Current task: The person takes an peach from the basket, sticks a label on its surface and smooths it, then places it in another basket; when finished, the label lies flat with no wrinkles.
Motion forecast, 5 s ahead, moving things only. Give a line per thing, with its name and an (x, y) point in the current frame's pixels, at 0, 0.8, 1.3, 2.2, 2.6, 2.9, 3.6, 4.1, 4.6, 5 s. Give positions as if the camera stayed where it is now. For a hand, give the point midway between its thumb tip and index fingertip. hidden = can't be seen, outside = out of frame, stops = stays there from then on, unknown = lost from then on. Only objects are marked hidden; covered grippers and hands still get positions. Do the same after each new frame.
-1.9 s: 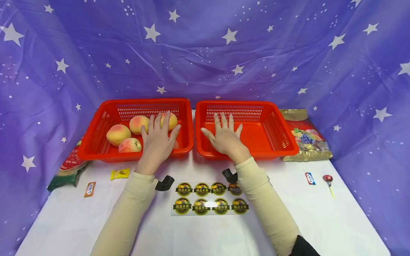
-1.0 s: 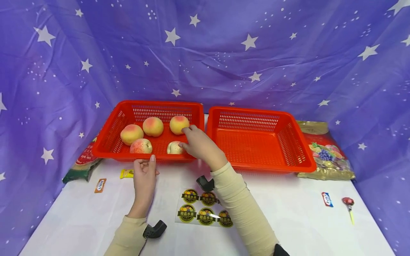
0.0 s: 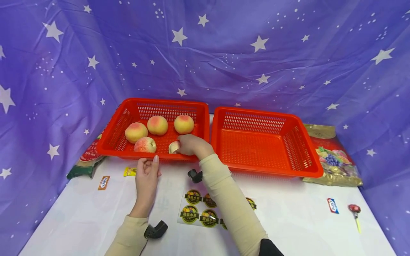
pink speckled peach: (176, 148) (176, 147) (180, 138) (221, 206) (215, 236) (214, 237) (209, 241) (210, 243) (213, 229) (213, 231)
clear sheet of round labels: (215, 209) (215, 209) (215, 209) (215, 209) (215, 209) (215, 209) (215, 209) (224, 205) (217, 196) (217, 197)
round black and gold label: (193, 197) (193, 197) (193, 197) (193, 197) (193, 197) (193, 197) (193, 197) (197, 195) (192, 182) (193, 180)
round black and gold label: (209, 201) (209, 201) (209, 201) (209, 201) (209, 201) (209, 201) (209, 201) (215, 197) (209, 188) (210, 187)
left hand: (154, 161) (154, 161) (154, 161) (154, 161) (158, 164) (177, 192) (182, 203) (186, 205) (180, 191) (182, 185)
right hand: (176, 151) (175, 147) (177, 137) (220, 209) (214, 241) (214, 243) (204, 252) (203, 251) (210, 236) (208, 237)

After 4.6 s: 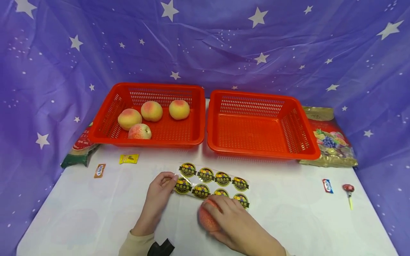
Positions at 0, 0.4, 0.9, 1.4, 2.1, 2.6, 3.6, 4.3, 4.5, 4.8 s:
pink speckled peach: (210, 215) (209, 218) (208, 217) (208, 217) (208, 217) (208, 217) (208, 217) (209, 211) (205, 195) (206, 185)
clear sheet of round labels: (212, 185) (212, 186) (204, 180) (207, 180) (208, 180) (214, 180) (219, 181) stops
round black and gold label: (188, 169) (189, 168) (206, 163) (209, 161) (218, 166) (217, 155) (222, 157) (223, 157) (221, 156) (218, 157)
round black and gold label: (206, 175) (207, 174) hidden hidden hidden (217, 171) (209, 172) (209, 172) (209, 172) hidden
left hand: (176, 179) (178, 173) (195, 169) (205, 170) (202, 170) (190, 169) (203, 198) (215, 213) (205, 190) (203, 176)
right hand: (207, 222) (205, 223) (213, 178) (211, 172) (217, 168) (225, 160) (231, 162) (232, 162) (231, 161) (228, 163)

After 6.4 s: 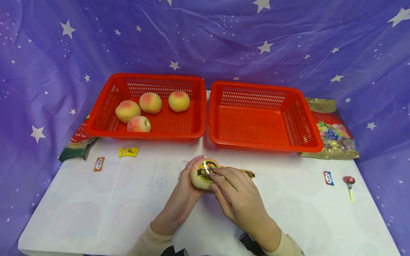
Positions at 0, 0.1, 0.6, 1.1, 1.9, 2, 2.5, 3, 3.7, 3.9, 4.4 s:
round black and gold label: (207, 171) (207, 172) (211, 172) (210, 171) (213, 175) (213, 176) (216, 175) (215, 178) (214, 184) (213, 183) (211, 183)
left hand: (199, 161) (202, 163) (207, 168) (205, 167) (213, 174) (213, 175) (211, 171) (211, 171) (212, 173) (212, 172) (208, 171)
right hand: (211, 184) (212, 182) (221, 183) (215, 191) (223, 175) (225, 174) (224, 172) (220, 175) stops

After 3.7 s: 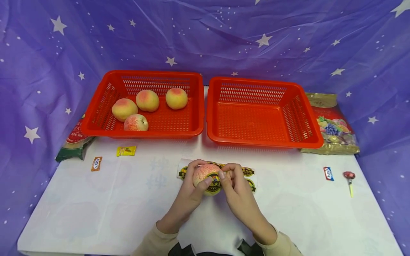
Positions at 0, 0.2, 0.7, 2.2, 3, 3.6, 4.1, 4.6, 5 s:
pink speckled peach: (208, 178) (208, 179) (204, 178) (202, 174) (242, 120) (239, 103) (234, 107) (232, 108) (232, 110)
round black and gold label: (213, 183) (211, 182) (209, 182) (212, 171) (254, 122) hidden hidden hidden hidden
left hand: (210, 172) (211, 171) (206, 170) (204, 168) (247, 115) (246, 98) (239, 102) (234, 99) (235, 100)
right hand: (221, 174) (220, 175) (218, 174) (305, 134) (303, 135) unknown

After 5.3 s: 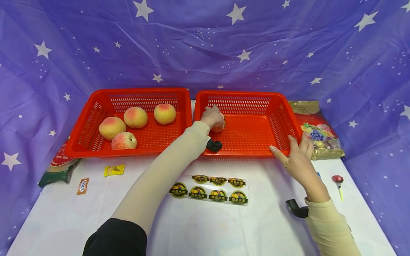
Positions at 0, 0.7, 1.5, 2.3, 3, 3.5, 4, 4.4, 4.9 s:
pink speckled peach: (124, 142) (124, 142) (124, 142) (124, 142) (119, 140) (120, 141) (124, 138) (137, 129) (160, 145)
left hand: (221, 115) (201, 129) (133, 158) (130, 159) (131, 159) (130, 158) (131, 159) (133, 158) (136, 159)
right hand: (286, 142) (286, 142) (286, 143) (183, 132) (119, 140) (118, 141) (121, 137) (136, 129) (159, 147)

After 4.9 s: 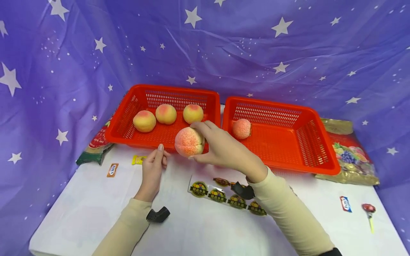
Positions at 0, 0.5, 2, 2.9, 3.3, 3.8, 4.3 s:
pink speckled peach: (189, 142) (207, 161) (199, 172) (201, 176) stops
round black and gold label: (221, 181) hidden (222, 181) (222, 174) (226, 170) stops
left hand: (164, 153) (173, 163) (194, 163) (197, 167) stops
right hand: (191, 143) (210, 165) (220, 186) (225, 179) (231, 174) (234, 172) (231, 174)

